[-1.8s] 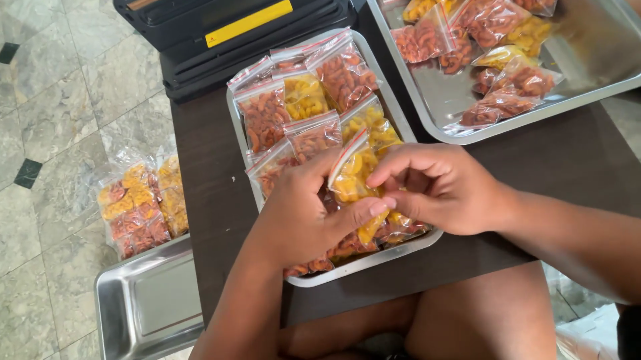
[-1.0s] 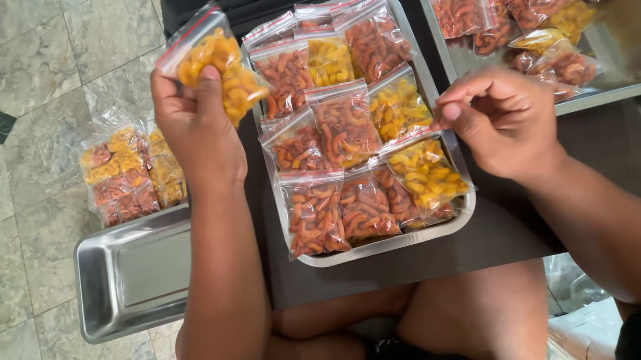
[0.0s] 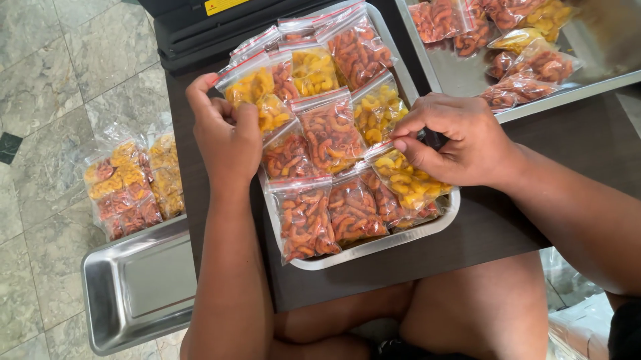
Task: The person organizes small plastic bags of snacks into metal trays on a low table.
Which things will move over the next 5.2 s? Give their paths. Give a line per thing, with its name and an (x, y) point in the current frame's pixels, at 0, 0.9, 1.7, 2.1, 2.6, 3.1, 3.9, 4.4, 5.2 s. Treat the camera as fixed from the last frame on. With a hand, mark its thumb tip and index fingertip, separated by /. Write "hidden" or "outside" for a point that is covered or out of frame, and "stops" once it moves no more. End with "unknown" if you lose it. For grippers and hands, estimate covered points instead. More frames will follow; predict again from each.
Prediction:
small zip bag of yellow snacks: (254, 95) (274, 93) (257, 120) stops
dark brown low folding table: (431, 155) (431, 155) (431, 155) (431, 155) (431, 155) (431, 155) (431, 155) (374, 139) (361, 107)
left hand: (245, 105)/(213, 77) (253, 88)/(241, 63) (213, 111)/(182, 69) (123, 183)/(109, 159) (143, 261)/(157, 246) (216, 256)/(199, 234) (223, 275)/(213, 259) (198, 274)/(209, 258) (206, 288)/(216, 269)
right hand: (400, 140)/(401, 136) (412, 142)/(416, 138) (612, 266)/(609, 270) (494, 291)/(555, 251) (517, 346)/(557, 300) outside (614, 272)/outside (602, 183)/(629, 160) outside

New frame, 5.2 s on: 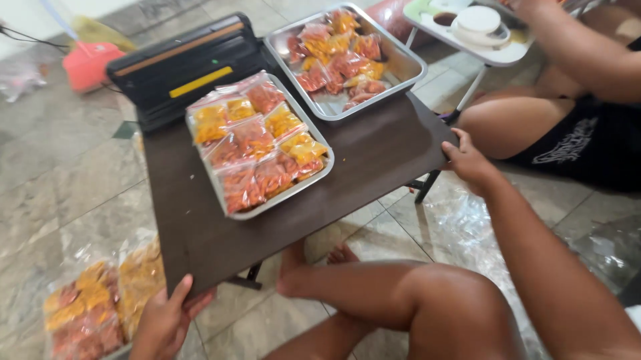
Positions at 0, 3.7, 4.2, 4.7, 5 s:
dark brown low folding table: (295, 150) (315, 144) (315, 144) (315, 144) (323, 148)
right hand: (445, 144)/(450, 131) (497, 265)/(475, 261) (506, 253)/(491, 244) (466, 161)/(456, 150) (455, 170)/(443, 165)

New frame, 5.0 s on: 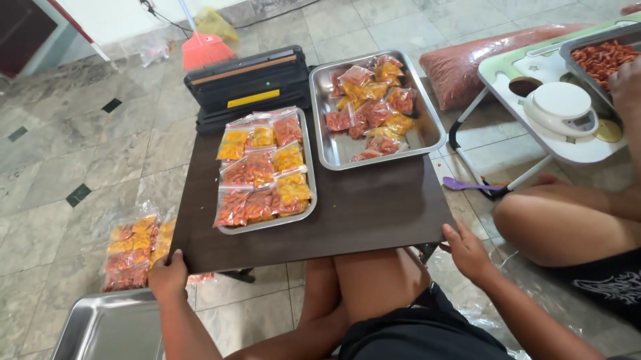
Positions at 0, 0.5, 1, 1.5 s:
left hand: (180, 247)/(171, 256) (177, 276)/(183, 276) (200, 288)/(209, 277) (201, 294)/(213, 278)
right hand: (446, 226)/(440, 215) (464, 204)/(448, 203) (469, 184)/(455, 187) (471, 185)/(457, 191)

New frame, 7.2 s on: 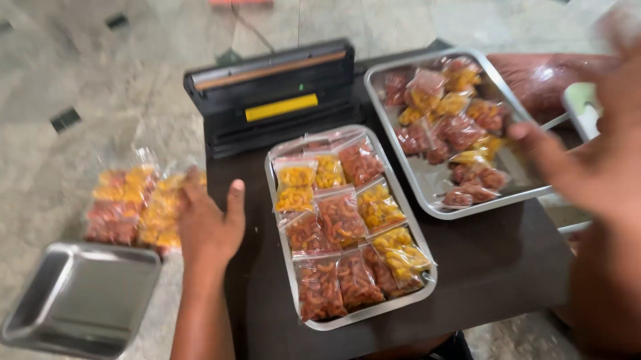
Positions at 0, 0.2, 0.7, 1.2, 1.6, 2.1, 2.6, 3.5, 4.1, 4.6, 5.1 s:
small zip bag of yellow snacks: (469, 157) hidden hidden hidden (467, 132) (464, 150) (395, 234) (458, 218) (419, 234) (398, 227) (355, 238)
left hand: (236, 184)/(189, 170) (245, 188)/(240, 206) (255, 197)/(252, 212) (261, 204)/(260, 218) (272, 207)/(274, 219) (251, 204)/(262, 211) (276, 224)/(277, 221) (352, 253)/(345, 228) (424, 282)/(384, 231) (413, 267)/(375, 229) (370, 249)/(340, 199)

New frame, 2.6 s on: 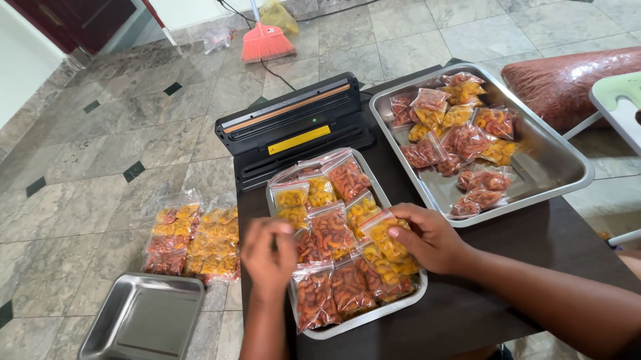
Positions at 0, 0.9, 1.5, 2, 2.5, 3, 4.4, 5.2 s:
small zip bag of yellow snacks: (389, 236) (385, 195) (358, 210) (342, 205) (303, 210) (317, 210) (326, 184) (323, 200)
left hand: (282, 227)/(283, 224) (345, 251)/(338, 228) (363, 249)/(336, 211) (362, 240)/(333, 212) (327, 226)/(299, 186) (324, 222)/(301, 191) (301, 214)/(278, 181) (325, 231)/(320, 190)
right hand: (391, 235)/(381, 219) (399, 221)/(383, 168) (378, 172)/(384, 176) (377, 160)/(385, 157) (355, 219)/(341, 155) (340, 231)/(331, 191) (342, 223)/(352, 203) (337, 212)/(333, 143)

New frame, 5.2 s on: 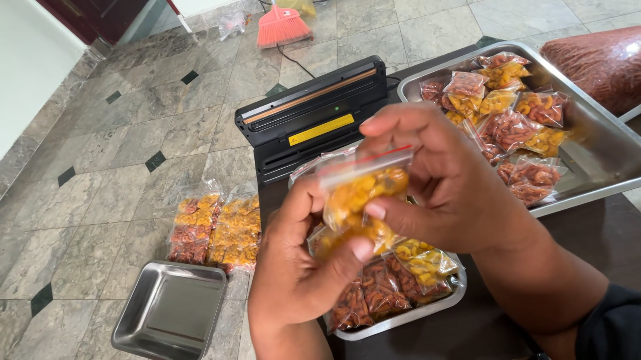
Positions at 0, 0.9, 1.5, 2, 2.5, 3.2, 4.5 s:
small zip bag of yellow snacks: (365, 200) (354, 208) (373, 179) (340, 197) (350, 207) (395, 172) (372, 177)
left hand: (364, 235)/(356, 186) (366, 224)/(334, 181) (383, 238)/(352, 183) (341, 207)/(317, 186) (354, 214)/(325, 177) (379, 227)/(334, 159) (351, 223)/(342, 196)
right hand: (377, 211)/(371, 131) (371, 223)/(354, 174) (389, 181)/(405, 150) (403, 231)/(374, 165) (391, 233)/(386, 201) (392, 198)/(386, 152) (379, 193)/(385, 170)

